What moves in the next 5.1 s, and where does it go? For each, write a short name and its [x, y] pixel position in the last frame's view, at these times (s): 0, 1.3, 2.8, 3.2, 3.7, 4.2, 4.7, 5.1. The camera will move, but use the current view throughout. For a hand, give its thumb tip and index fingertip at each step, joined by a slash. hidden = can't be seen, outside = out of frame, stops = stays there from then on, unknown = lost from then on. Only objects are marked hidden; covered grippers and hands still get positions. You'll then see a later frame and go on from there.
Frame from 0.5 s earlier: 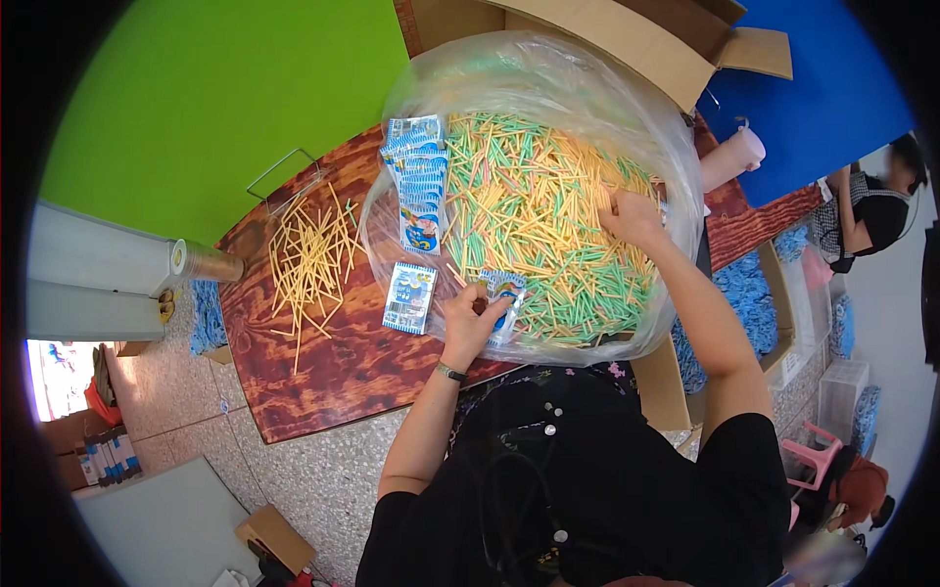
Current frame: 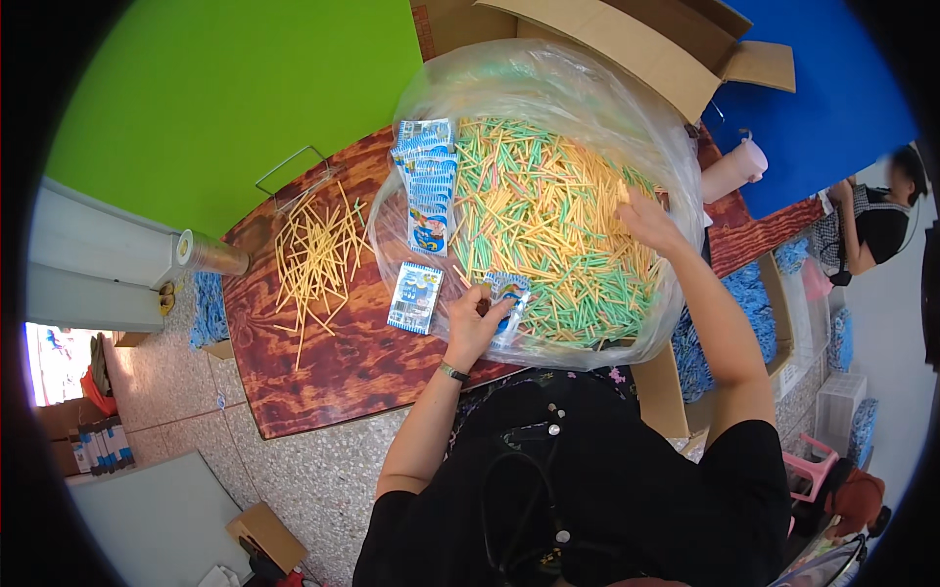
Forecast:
blue printed snack packet: [507, 301] [505, 291] [427, 239] stops
bunch of yellow candy straws: [623, 198] [507, 266] hidden hidden hidden hidden hidden hidden
bunch of yellow candy straws: hidden hidden hidden hidden hidden [615, 207] [615, 203] [529, 255]
left hand: [508, 300]/[490, 308] [515, 297]/[496, 281] [497, 294]/[488, 286] [500, 299]/[499, 295] [512, 299]/[493, 307] [506, 297]/[490, 310] [502, 296]/[494, 301] [512, 294]/[495, 289]
right hand: [621, 210]/[622, 193] [540, 269]/[529, 243] [519, 276]/[515, 268] [524, 285]/[515, 279] [557, 258]/[552, 250] [612, 214]/[631, 218] [609, 200]/[602, 211] [532, 267]/[545, 263]

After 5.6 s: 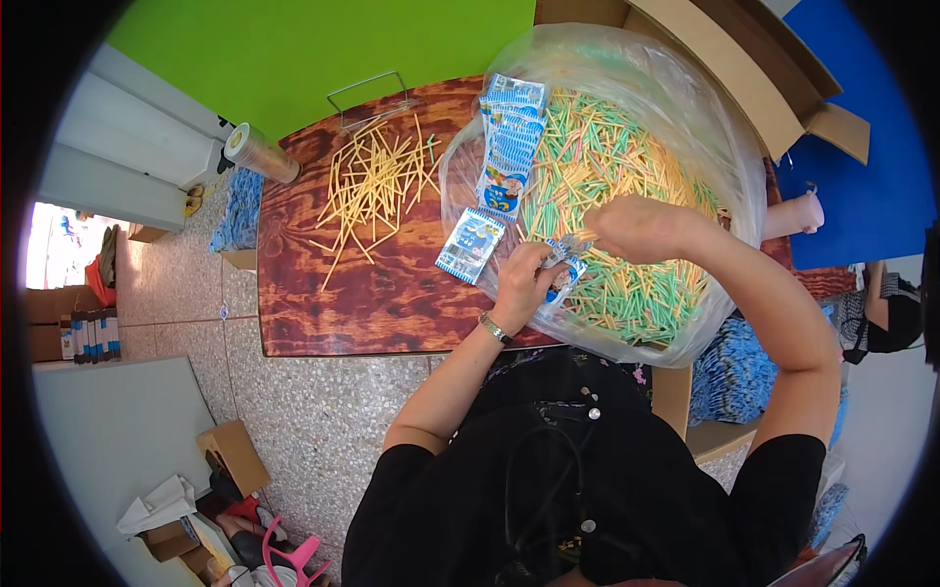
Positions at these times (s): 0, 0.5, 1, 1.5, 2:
blue printed snack packet: [562, 266] [560, 258] [523, 207] [499, 196] [499, 196]
bunch of yellow candy straws: [583, 238] [563, 243] hidden hidden hidden
left hand: [562, 269]/[551, 254] [566, 274]/[555, 250] [548, 272]/[536, 250] [552, 279]/[531, 247] [557, 268]/[547, 259]
right hand: [600, 248]/[603, 234] [609, 249]/[594, 220] [534, 183]/[534, 179] [564, 253]/[572, 238] [581, 255]/[587, 245]

